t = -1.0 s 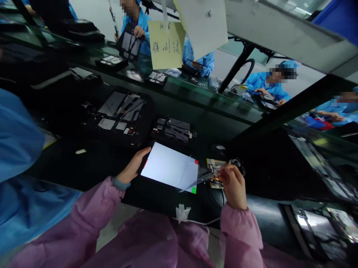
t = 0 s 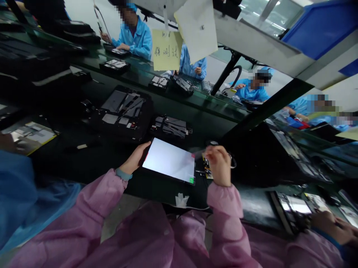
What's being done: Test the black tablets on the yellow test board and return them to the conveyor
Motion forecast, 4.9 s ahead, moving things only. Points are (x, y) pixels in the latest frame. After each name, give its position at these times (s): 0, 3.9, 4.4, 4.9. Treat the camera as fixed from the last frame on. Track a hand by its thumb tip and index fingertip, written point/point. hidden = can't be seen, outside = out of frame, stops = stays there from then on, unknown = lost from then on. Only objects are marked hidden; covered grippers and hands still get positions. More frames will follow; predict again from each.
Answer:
right hand: (214, 150)/(214, 150) (203, 172)/(199, 170) (197, 172)/(197, 168) (201, 169)/(198, 168)

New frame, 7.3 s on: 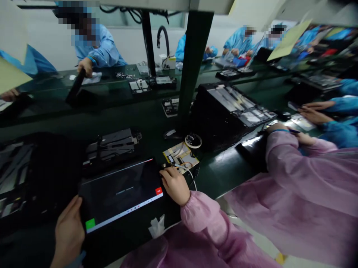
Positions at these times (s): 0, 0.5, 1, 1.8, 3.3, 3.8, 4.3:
black tablet: (122, 195) (115, 203) (119, 192) (119, 191) hidden hidden (122, 188)
right hand: (163, 177)/(157, 173) (163, 178)/(158, 173) (162, 175)/(157, 172) (92, 244)/(81, 231) unknown

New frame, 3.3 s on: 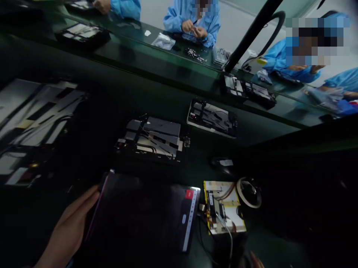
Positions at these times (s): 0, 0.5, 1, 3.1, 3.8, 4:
black tablet: hidden hidden (150, 198) (143, 192) (141, 204) (141, 204)

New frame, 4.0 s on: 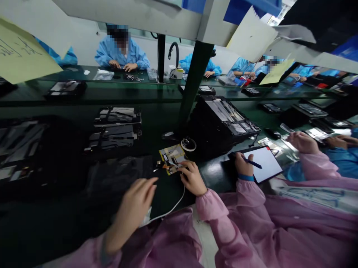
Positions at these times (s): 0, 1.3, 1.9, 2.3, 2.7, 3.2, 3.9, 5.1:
black tablet: (119, 181) (119, 181) (119, 181) (119, 181) (119, 181) (128, 177) (109, 178) (110, 184)
left hand: (152, 186)/(156, 179) (172, 176)/(175, 172) (160, 159)/(159, 158) (159, 161)/(160, 163) (158, 162)/(159, 163) (117, 164)/(117, 158) (64, 190)/(67, 179) (95, 215)/(97, 203)
right hand: (182, 174)/(178, 170) (177, 175)/(174, 176) (171, 159)/(170, 160) (167, 161)/(168, 159) (165, 161)/(166, 156) (161, 166)/(158, 162) (159, 170)/(156, 160) (158, 173)/(160, 164)

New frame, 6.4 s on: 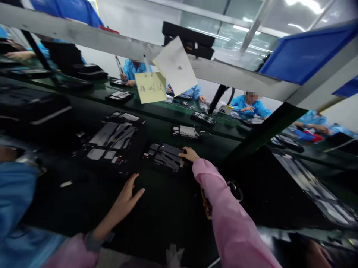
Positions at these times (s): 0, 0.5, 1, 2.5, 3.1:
black tablet: (166, 157) (171, 167) (161, 202) (156, 200) (160, 203)
left hand: (142, 188)/(139, 175) (159, 176)/(151, 157) (139, 222)/(140, 196) (135, 221)/(135, 199) (127, 230)/(132, 217)
right hand: (179, 154)/(181, 149) (183, 166)/(183, 158) (180, 191)/(176, 178) (174, 207)/(170, 206) (194, 217)/(189, 213)

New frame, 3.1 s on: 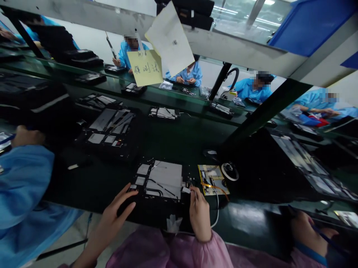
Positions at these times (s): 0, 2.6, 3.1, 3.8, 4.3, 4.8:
black tablet: (164, 113) (145, 106) (141, 106) stops
black tablet: (161, 180) hidden hidden (162, 188) (162, 194) (161, 194)
left hand: (132, 202)/(136, 193) (112, 158)/(107, 138) unknown
right hand: (193, 192)/(188, 190) (147, 107)/(153, 105) (141, 106)/(145, 103) (189, 127)/(186, 123) (190, 211)/(192, 198) (194, 203)/(191, 193)

